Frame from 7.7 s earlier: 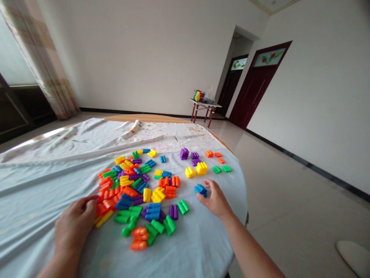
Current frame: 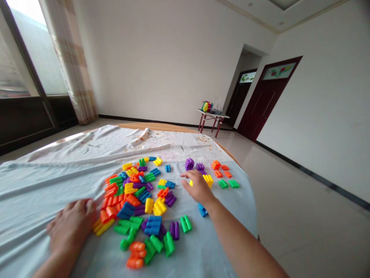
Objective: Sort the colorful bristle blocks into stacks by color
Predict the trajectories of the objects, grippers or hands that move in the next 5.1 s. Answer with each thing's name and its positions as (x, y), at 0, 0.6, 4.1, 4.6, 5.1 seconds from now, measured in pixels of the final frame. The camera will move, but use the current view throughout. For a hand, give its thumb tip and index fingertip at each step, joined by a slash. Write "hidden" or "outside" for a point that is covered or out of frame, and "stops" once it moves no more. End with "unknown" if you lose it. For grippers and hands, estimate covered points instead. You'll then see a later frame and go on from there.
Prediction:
purple block: (171, 200) (170, 198) (200, 164) stops
right hand: (184, 180)/(181, 177) (169, 204)/(170, 195) (202, 169)/(201, 164) (201, 175)/(200, 171) (174, 181)/(172, 178)

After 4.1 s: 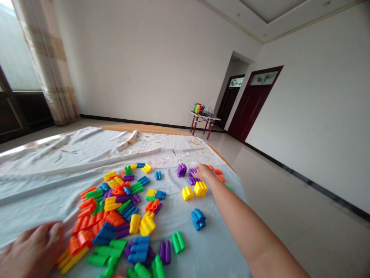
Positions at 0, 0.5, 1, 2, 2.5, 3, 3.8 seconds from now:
yellow block: (148, 223) (148, 223) (148, 223) (161, 225) (163, 226) (190, 186) (188, 192)
right hand: (195, 176)/(194, 170) (194, 182)/(194, 178) (165, 192)/(163, 189) (165, 224)/(164, 217) (168, 231)/(156, 221) (194, 190)/(187, 181) (164, 211)/(156, 204)

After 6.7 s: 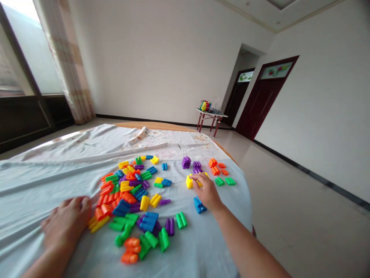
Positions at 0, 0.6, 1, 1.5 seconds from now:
right hand: (195, 181)/(189, 178) (158, 209)/(149, 202) (158, 206)/(148, 199) (152, 207)/(151, 201)

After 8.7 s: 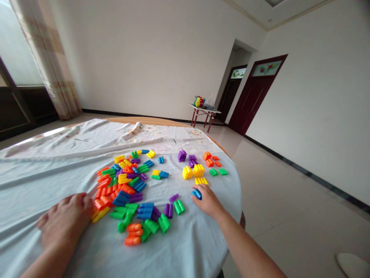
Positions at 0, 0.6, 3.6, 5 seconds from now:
blue three-prong block: (145, 211) (145, 211) (209, 195) (208, 195)
right hand: (193, 196)/(191, 188) (157, 213)/(153, 202) (215, 194)/(214, 191) (221, 192)/(219, 189)

